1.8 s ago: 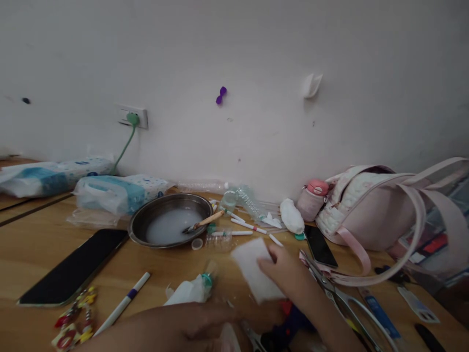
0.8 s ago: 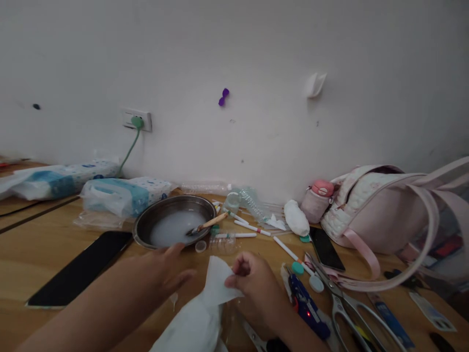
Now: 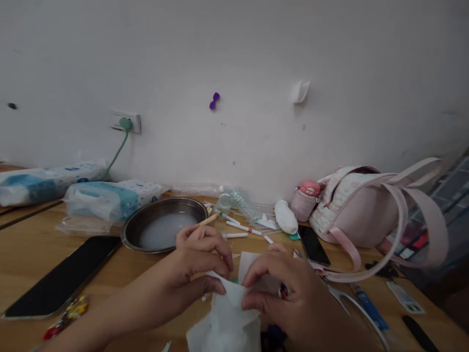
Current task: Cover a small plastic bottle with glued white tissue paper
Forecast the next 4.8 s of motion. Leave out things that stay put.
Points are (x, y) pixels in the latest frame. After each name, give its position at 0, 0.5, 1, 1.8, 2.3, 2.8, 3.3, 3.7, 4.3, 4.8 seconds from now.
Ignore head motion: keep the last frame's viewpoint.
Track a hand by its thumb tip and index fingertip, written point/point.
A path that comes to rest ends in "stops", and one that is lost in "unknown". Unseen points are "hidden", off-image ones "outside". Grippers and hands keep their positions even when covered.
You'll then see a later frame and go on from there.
small white tissue piece: (232, 304) (234, 290) (230, 293) (230, 309) (231, 314) (227, 321) (229, 309) (236, 313) (239, 304) (232, 298)
tissue-covered plastic bottle with green neck: (220, 338) (220, 338) (220, 338) (220, 338) (220, 338) (220, 338) (220, 338) (228, 330) (224, 336) (226, 334)
left hand: (227, 281)/(225, 292) (223, 301)/(229, 285) (226, 298)/(231, 289) (221, 284)/(233, 280) unknown
right hand: (238, 301)/(244, 292) (233, 316)/(242, 277) (238, 295)/(246, 286) (244, 303)/(245, 307) (243, 304)/(244, 315) (242, 316)/(244, 323) (243, 329)/(250, 321) (245, 344)/(241, 327) unknown

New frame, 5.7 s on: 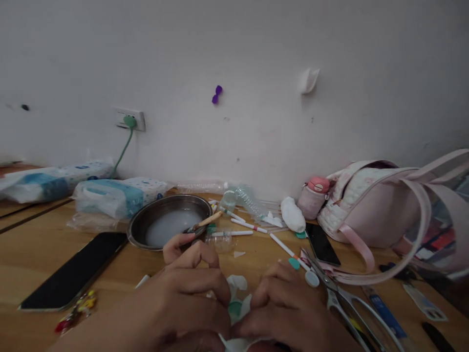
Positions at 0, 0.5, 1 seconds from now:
left hand: (214, 333)/(221, 351) (212, 336)/outside (203, 332)/outside
right hand: outside/(240, 341) outside/(241, 348) outside

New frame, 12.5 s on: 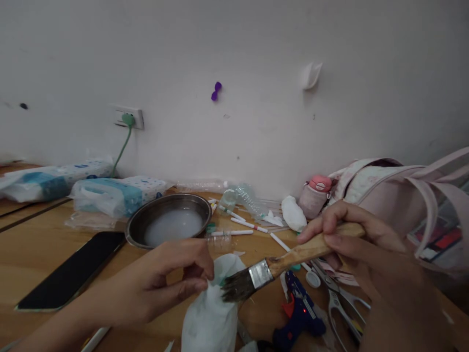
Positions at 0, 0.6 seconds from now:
small white tissue piece: (218, 290) (217, 312)
wooden-handled paintbrush: (292, 258) (308, 250)
left hand: (206, 278)/(206, 288) (200, 313)/(197, 326)
right hand: (321, 233)/(329, 236) (340, 222)/(348, 220)

